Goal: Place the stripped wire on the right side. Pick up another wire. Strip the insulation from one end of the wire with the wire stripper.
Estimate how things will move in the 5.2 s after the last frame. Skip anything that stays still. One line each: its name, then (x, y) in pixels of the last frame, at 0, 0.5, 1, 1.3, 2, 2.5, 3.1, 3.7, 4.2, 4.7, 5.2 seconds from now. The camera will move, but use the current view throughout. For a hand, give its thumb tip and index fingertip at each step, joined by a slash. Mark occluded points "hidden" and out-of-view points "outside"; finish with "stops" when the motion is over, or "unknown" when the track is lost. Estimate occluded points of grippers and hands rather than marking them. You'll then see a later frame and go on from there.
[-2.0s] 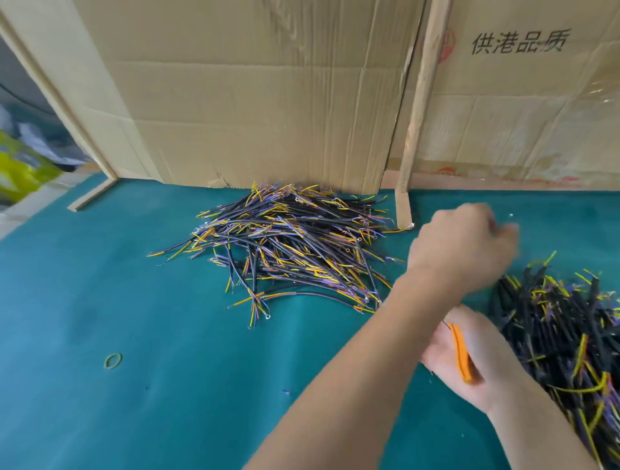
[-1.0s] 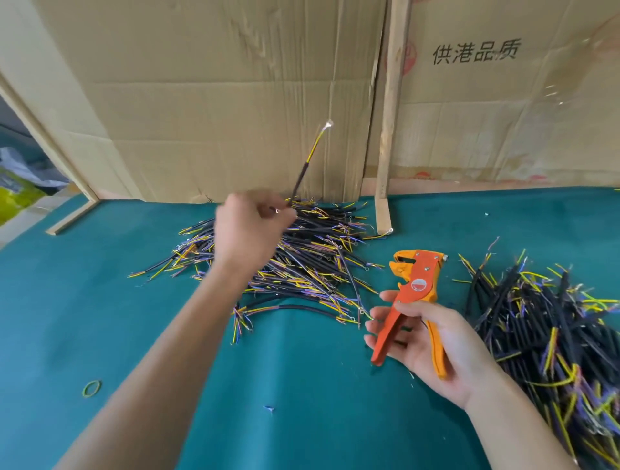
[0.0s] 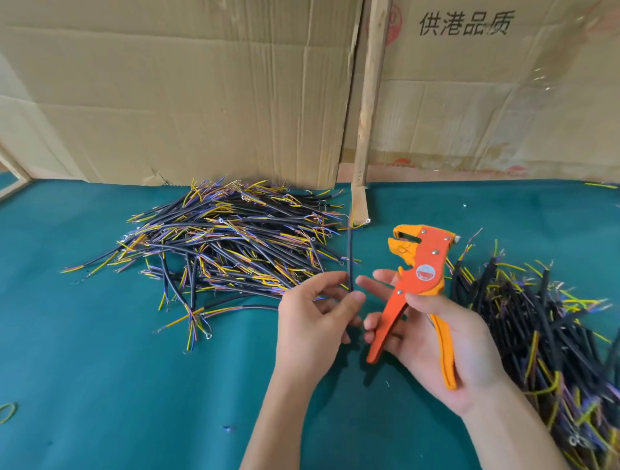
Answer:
orange wire stripper: (421, 281) (412, 279) (434, 275) (429, 277) (426, 277) (422, 278) (376, 307) (365, 310) (369, 307) (379, 297) (370, 307)
black wire with yellow and purple ends: (350, 266) (303, 283) (328, 308) (354, 350) (321, 377) (313, 384) (285, 404) (286, 409) (290, 403) (288, 395) (287, 395)
left hand: (359, 296)/(353, 280) (347, 289)/(338, 288) (345, 308)/(366, 290) (352, 312)/(370, 301) (357, 302)/(359, 286) (348, 284)/(353, 289) (301, 270)/(309, 276) (304, 272)/(312, 277) (309, 273)/(315, 277) (303, 272)/(308, 275) (307, 276)/(315, 274)
right hand: (405, 302)/(371, 279) (395, 297)/(363, 277) (418, 286)/(389, 266) (410, 290)/(383, 267) (407, 291)/(380, 267) (399, 291)/(373, 271) (358, 343)/(333, 332) (340, 332)/(334, 334) (338, 327)/(348, 336) (346, 324)/(347, 321) (346, 338)/(332, 325)

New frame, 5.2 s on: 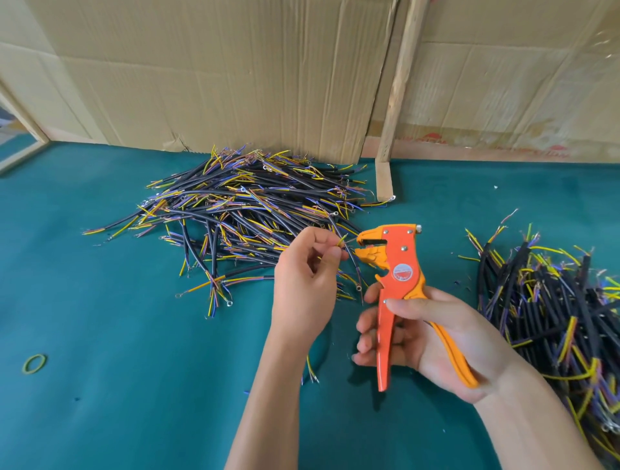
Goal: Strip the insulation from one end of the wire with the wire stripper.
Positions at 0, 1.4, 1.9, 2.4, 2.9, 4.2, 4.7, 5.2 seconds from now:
orange wire stripper: (402, 281) (397, 284) (402, 278) (417, 273) (406, 281) (409, 275) (426, 272) (428, 273)
black wire with yellow and purple ends: (309, 364) (306, 377) (307, 377) (307, 375) (304, 378) (309, 375) (351, 323) hidden
left hand: (332, 249)/(341, 246) (338, 255)/(346, 252) (338, 257)/(345, 255) (336, 252)/(342, 250) (336, 256)/(345, 253) (342, 260)/(351, 255) (360, 249)/(357, 248) (405, 198)/(409, 197)
right hand: (377, 310)/(359, 299) (363, 311)/(367, 310) (359, 300)/(383, 307) (395, 309)/(371, 291) (382, 322)/(363, 302) (367, 292)/(404, 317) (401, 288)/(378, 278) (404, 288)/(384, 280)

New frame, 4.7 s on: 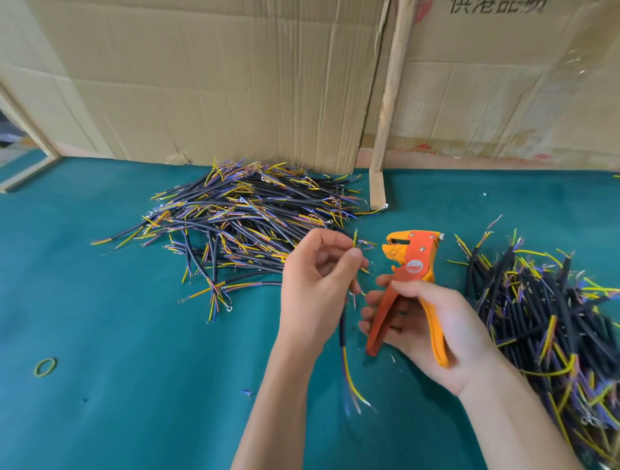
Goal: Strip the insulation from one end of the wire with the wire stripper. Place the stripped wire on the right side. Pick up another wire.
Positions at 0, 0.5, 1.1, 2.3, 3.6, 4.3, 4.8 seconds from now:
orange wire stripper: (413, 275) (414, 276) (415, 275) (416, 275) (394, 282) stops
black wire with yellow and purple ends: hidden hidden hidden (327, 271) (345, 255) (345, 261) (344, 261)
left hand: (351, 255)/(347, 254) (393, 207)/(397, 205) (267, 226)/(274, 219) (347, 214)/(349, 203) (337, 262)/(347, 256) (333, 266)/(342, 260) (330, 263)/(338, 259)
right hand: (388, 290)/(369, 282) (392, 291)/(375, 284) (395, 288)/(373, 275) (393, 289)/(371, 286) (375, 299)/(351, 298) (370, 321)/(351, 305) (366, 306)/(370, 308)

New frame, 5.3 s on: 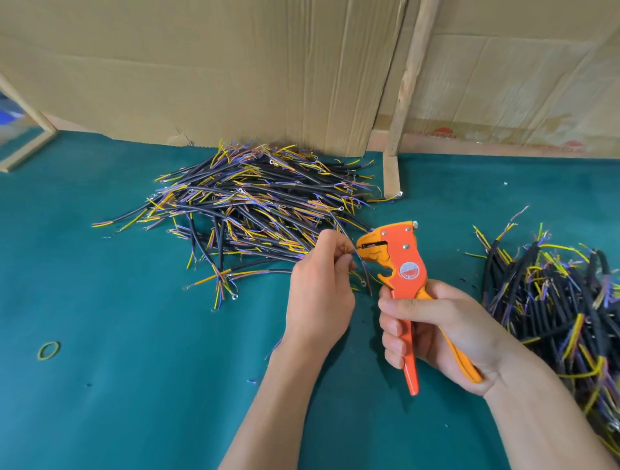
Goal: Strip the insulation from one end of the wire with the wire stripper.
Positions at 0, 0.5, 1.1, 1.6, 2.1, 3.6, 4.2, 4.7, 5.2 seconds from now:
right hand: (377, 308)/(381, 303) (374, 294)/(402, 307) (389, 321)/(376, 302) (381, 316)/(368, 295) (381, 328)/(368, 302) (375, 309)/(374, 304) (369, 310)/(373, 309) (370, 301)/(384, 310) (367, 288)/(404, 317)

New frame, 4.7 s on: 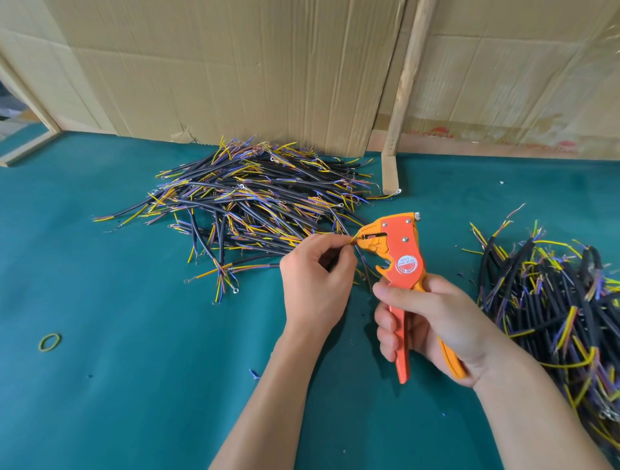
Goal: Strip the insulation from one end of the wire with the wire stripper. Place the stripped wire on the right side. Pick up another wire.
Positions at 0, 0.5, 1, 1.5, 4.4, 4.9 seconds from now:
orange wire stripper: (407, 272) (411, 267) (425, 264) (428, 263) hidden hidden
black wire with yellow and purple ends: (352, 241) (352, 239) (375, 223) hidden hidden hidden
left hand: (345, 248)/(356, 244) (348, 246)/(343, 238) (375, 230)/(379, 231) (356, 189)/(359, 184) (300, 226)/(294, 225) (301, 228)/(300, 222)
right hand: (370, 292)/(384, 302) (367, 280)/(403, 308) (391, 280)/(380, 272) (399, 280)/(384, 267) unknown

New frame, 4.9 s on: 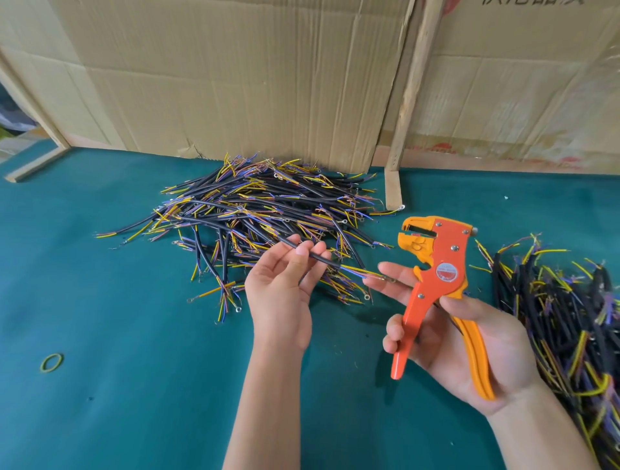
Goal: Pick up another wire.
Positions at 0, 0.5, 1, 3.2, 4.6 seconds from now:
orange wire stripper: hidden (433, 286) (433, 285) (449, 278) (438, 279)
black wire with yellow and purple ends: (320, 258) (317, 265) (319, 281) (361, 303) (367, 276)
left hand: (305, 247)/(303, 240) (304, 249)/(289, 229) (316, 260)/(303, 228) (371, 255)/(374, 273) (364, 271)/(375, 277)

